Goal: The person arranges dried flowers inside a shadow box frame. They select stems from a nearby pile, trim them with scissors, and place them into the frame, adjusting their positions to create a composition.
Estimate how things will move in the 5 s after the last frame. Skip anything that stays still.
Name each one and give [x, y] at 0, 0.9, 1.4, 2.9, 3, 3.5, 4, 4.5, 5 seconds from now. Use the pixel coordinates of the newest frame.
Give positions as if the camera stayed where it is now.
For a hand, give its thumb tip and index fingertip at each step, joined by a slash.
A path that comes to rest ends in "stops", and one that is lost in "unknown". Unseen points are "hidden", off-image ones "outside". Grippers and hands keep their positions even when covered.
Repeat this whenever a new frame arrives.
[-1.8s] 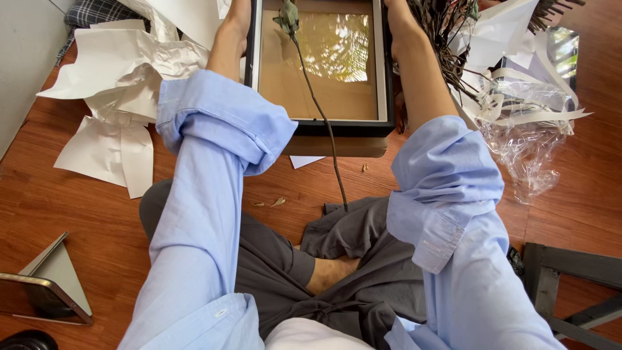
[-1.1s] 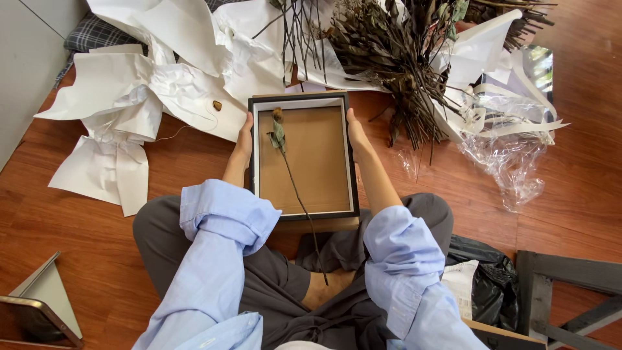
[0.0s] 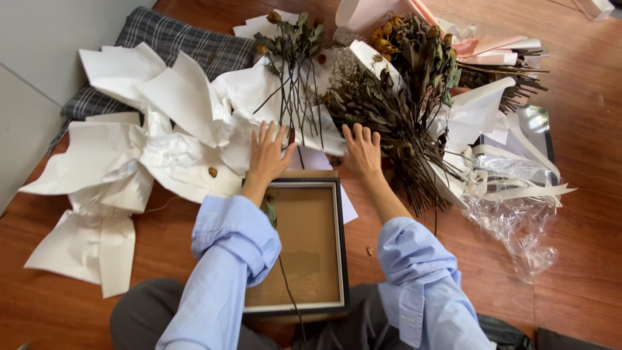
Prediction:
dried yellow rose with green leaves: [276, 238] [276, 238] [276, 238] [276, 238] [276, 238] [276, 238] [285, 217] [284, 237] [274, 237]
large bundle of dark dried flowers: [394, 122] [407, 93] [390, 124] stops
crumpled white wrapping paper: [141, 156] [141, 156] [141, 156] [141, 156] [149, 154] [149, 148] [135, 148] [142, 151] [129, 104]
folded white wrapping sheet: [326, 131] [345, 104] [329, 136] stops
left hand: [295, 146]/[283, 125] [301, 139]/[301, 138] [296, 150]/[295, 148] [269, 146]/[263, 134] [254, 151]/[244, 138] [228, 147]/[224, 136] [247, 186]/[251, 187] [196, 167]/[198, 163] [186, 122]/[210, 125]
right hand: [346, 154]/[346, 128] [379, 137]/[390, 125] [365, 200]/[368, 177] [287, 143]/[288, 125] [285, 146]/[280, 130] [283, 139]/[276, 127] [276, 211]/[286, 207] [277, 240]/[288, 235] [310, 202]/[315, 206]

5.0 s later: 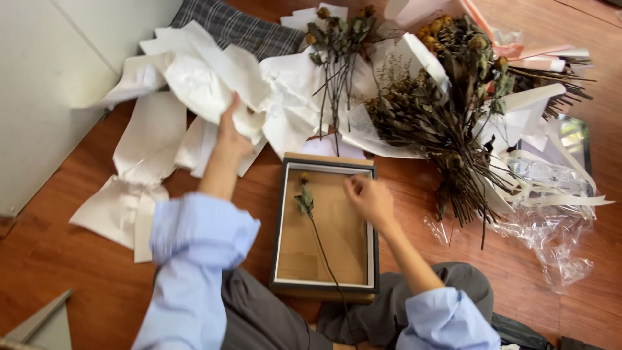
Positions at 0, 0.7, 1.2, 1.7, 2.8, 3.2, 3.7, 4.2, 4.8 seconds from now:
large bundle of dark dried flowers: [442, 122] [452, 85] [471, 83] [437, 103] [437, 103] [437, 103] [441, 97] [486, 70] [456, 71]
crumpled white wrapping paper: [185, 73] [179, 98] stops
folded white wrapping sheet: [369, 131] [374, 80] [399, 71] [368, 107] [368, 107] [368, 107] [368, 107] [368, 107] [376, 109]
left hand: [236, 94]/[255, 100] [346, 123]/[345, 117] [333, 145]/[341, 121] [284, 112]/[304, 96] [310, 135]/[310, 135] [316, 138]/[314, 141] [315, 131]/[316, 132] [327, 133]/[327, 133] [407, 116]/[392, 133]
right hand: [346, 184]/[351, 188] [400, 98]/[392, 87] [421, 88]/[422, 80] [386, 126]/[369, 98] [374, 149]/[354, 170] [371, 177]/[355, 181] [425, 156]/[478, 116] [491, 130]/[523, 99] [459, 136]/[486, 107]

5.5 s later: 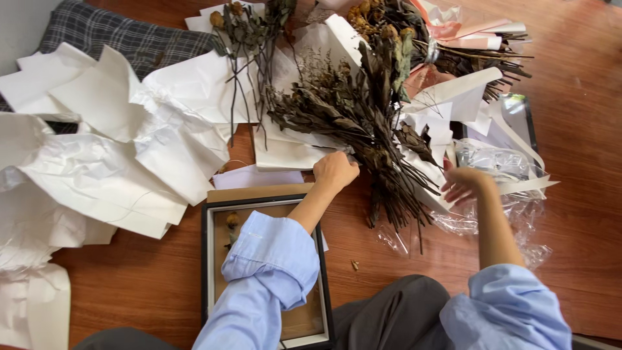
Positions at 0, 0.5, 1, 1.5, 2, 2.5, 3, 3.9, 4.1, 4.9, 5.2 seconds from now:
dried yellow rose with green leaves: [233, 238] [233, 238] [233, 238] [233, 238] [233, 238] [233, 238] [233, 238] [249, 267] [249, 257] [249, 251] [247, 258]
black-handled scissors: hidden hidden hidden hidden hidden hidden [487, 144] [286, 290] [282, 295] [298, 313] [307, 326]
folded white wrapping sheet: [292, 146] [292, 150] [292, 151] [294, 152] [293, 153] [284, 159] stops
left hand: [351, 163]/[340, 167] [352, 171]/[345, 173] [350, 172]/[343, 173] [354, 175]/[347, 175] [354, 176]/[345, 174] [388, 167]/[385, 167] [423, 184]/[424, 147] [258, 279]/[235, 269] [257, 275]/[253, 263] [253, 278]/[254, 263] [257, 283]/[256, 274]
right hand: [450, 170]/[448, 179] [442, 165]/[433, 160] [435, 160]/[432, 159] [431, 168]/[428, 166] [431, 172]/[433, 157] [436, 167]/[438, 165] [520, 143]/[532, 136] [283, 312]/[282, 308] [280, 321]/[280, 322] [309, 324]/[306, 345] [315, 340]/outside

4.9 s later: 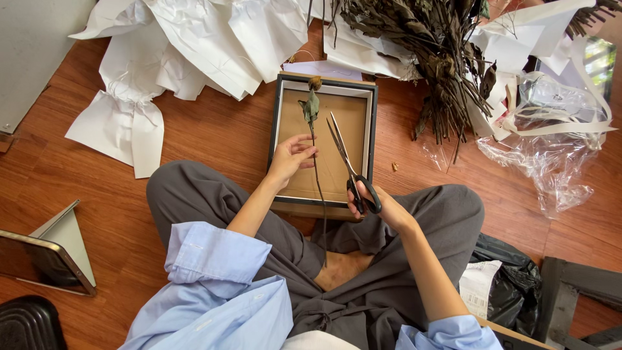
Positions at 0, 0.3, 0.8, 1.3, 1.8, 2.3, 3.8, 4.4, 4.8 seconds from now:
dried yellow rose with green leaves: [312, 126] [307, 137] [305, 136] [300, 136] [305, 141] [307, 140] [306, 140] [303, 137] [310, 136]
black-handled scissors: [351, 172] [356, 184] [354, 193] [361, 202] [359, 198] [353, 187] [393, 209] [394, 132] [387, 140]
left hand: [312, 149]/[314, 139] [313, 157]/[312, 152] [311, 155]/[306, 152] [314, 173]/[312, 173] [315, 184]/[308, 159] [320, 186]/[311, 157] [313, 169]/[309, 169] stops
right hand: [359, 180]/[351, 200] [362, 193]/[359, 213] [358, 201]/[361, 221] [364, 207]/[383, 223] [368, 200]/[386, 219] [358, 190]/[383, 205] [403, 231]/[422, 226] [387, 151]/[397, 157] [380, 156]/[394, 159]

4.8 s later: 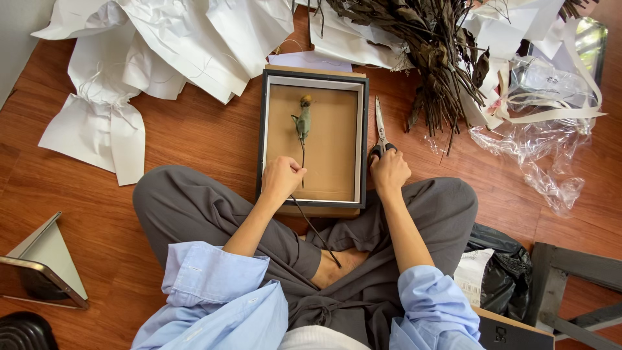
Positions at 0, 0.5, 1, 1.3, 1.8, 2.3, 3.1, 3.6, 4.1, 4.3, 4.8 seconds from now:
dried yellow rose with green leaves: [302, 138] [311, 139] [316, 131] [314, 135] [305, 144] [301, 139] [300, 139] [312, 149] [306, 149] stops
bare dark stem piece: [316, 231] [327, 247] [363, 205] [382, 183] [409, 151] stops
left hand: [305, 170]/[299, 170] [316, 156]/[303, 150] [319, 148]/[306, 136] [318, 146]/[307, 135] [308, 152]/[301, 147] [306, 149]/[300, 145] [305, 117]/[296, 128] [308, 116]/[307, 128] unknown
right hand: [375, 155]/[390, 158] [299, 193]/[309, 190] [365, 152]/[358, 157] [399, 105]/[405, 110] [347, 122]/[347, 121] [383, 109]/[386, 110] [394, 25]/[393, 20] outside outside outside outside

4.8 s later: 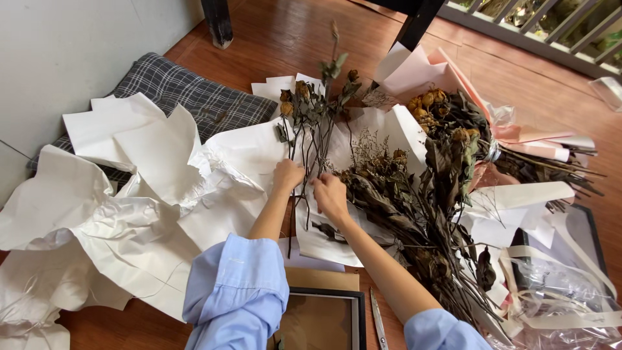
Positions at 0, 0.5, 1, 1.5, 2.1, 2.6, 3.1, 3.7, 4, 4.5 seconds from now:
small bunch of dried roses: [311, 119] [312, 120] [315, 120] [312, 120] [321, 67] [352, 117] [349, 152] [314, 168] [306, 173] [303, 179]
long leafy dried rose stem: hidden hidden hidden hidden hidden hidden hidden [364, 179] [353, 172] [350, 175]
left hand: [299, 167]/[291, 169] [315, 164]/[291, 166] [303, 163]/[300, 167] [305, 159]/[307, 153] [310, 117]/[321, 118] [322, 114]/[338, 121] [342, 157]/[339, 157] [324, 175]/[318, 173] [321, 176]/[313, 178] [316, 178]/[309, 182]
right hand: [315, 181]/[311, 185] [328, 155]/[337, 149] [327, 156]/[339, 150] [315, 155]/[318, 154] [317, 150]/[324, 131] [330, 186]/[339, 159] [347, 202]/[350, 188] [365, 215]/[361, 204] [364, 192]/[363, 188] [361, 184]/[353, 196]

